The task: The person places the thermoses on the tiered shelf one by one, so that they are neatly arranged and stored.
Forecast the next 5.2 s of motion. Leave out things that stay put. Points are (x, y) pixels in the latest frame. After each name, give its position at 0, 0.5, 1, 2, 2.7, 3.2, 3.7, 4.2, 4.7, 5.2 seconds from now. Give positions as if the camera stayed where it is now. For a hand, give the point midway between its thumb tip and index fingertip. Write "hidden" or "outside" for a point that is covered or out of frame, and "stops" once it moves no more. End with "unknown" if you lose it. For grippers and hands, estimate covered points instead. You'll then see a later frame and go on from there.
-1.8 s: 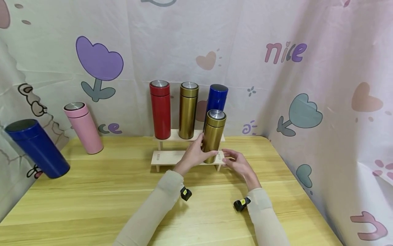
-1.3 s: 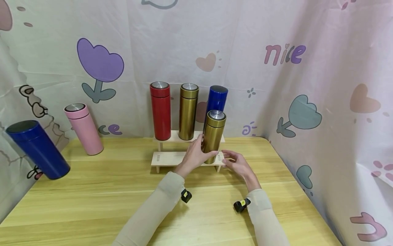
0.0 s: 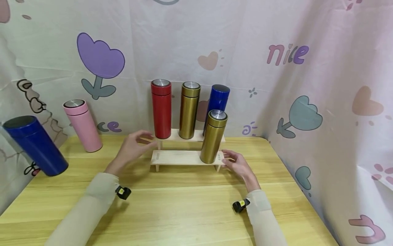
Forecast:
pink thermos: (84, 126) (84, 126) (84, 126) (83, 127) (83, 126) (84, 127) (83, 127) (86, 124) (93, 123) (101, 127)
left hand: (150, 139) (112, 134) (98, 136) (80, 138) (79, 136) (78, 136) (79, 135) (84, 133) (92, 133) (97, 137)

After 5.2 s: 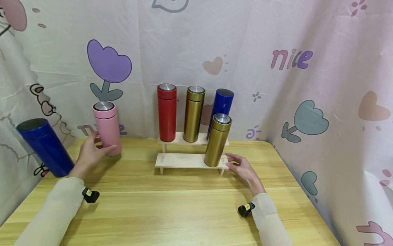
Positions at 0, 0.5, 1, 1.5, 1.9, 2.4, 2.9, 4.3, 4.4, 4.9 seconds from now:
pink thermos: (108, 129) (111, 131) (114, 133) (120, 132) (127, 133) (133, 132) (140, 131) (163, 133) (164, 133) (171, 135)
left hand: (104, 139) (107, 141) (111, 143) (117, 142) (124, 143) (131, 143) (138, 142) (158, 144) (160, 144) (166, 146)

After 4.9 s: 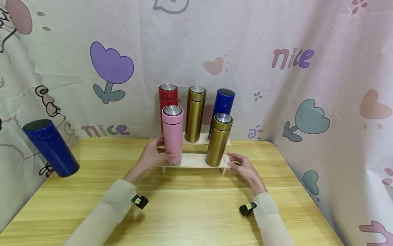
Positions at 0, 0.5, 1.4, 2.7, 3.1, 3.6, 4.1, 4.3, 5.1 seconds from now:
pink thermos: (173, 135) (179, 136) (185, 138) (192, 139) stops
left hand: (168, 146) (174, 147) (180, 148) (187, 149) (187, 149) (184, 149) (161, 150) (151, 150) (119, 152)

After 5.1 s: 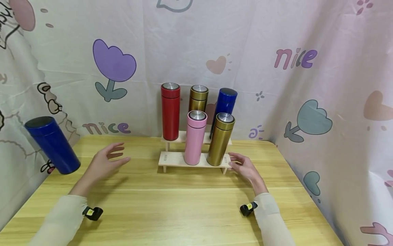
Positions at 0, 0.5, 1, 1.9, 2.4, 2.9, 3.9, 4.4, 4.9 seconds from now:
blue thermos: (54, 146) (54, 146) (54, 146) (54, 146) (54, 146) (54, 145) (58, 145) (64, 142) (71, 140)
left hand: (121, 151) (98, 154) (70, 160) (38, 165) (44, 162) (50, 158) (54, 155) (61, 153) (69, 151)

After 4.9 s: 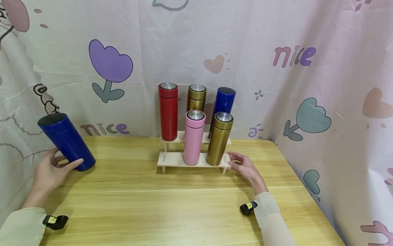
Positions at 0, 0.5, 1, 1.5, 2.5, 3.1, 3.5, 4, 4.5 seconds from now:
blue thermos: (68, 142) (76, 140) (85, 139) (93, 139) (106, 138) (116, 138) (121, 137) (130, 136) (141, 135)
left hand: (66, 153) (73, 151) (81, 150) (88, 150) (100, 148) (109, 147) (115, 146) (125, 146) (135, 144)

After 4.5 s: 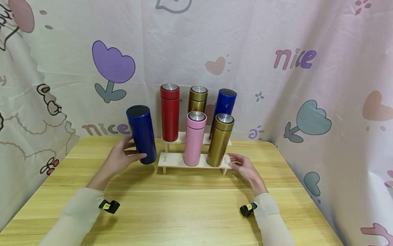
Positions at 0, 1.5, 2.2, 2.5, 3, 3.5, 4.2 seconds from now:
blue thermos: (142, 135) (165, 138) (168, 138) stops
left hand: (137, 145) (157, 146) (160, 146) (160, 146) (160, 147) (160, 148) (144, 146)

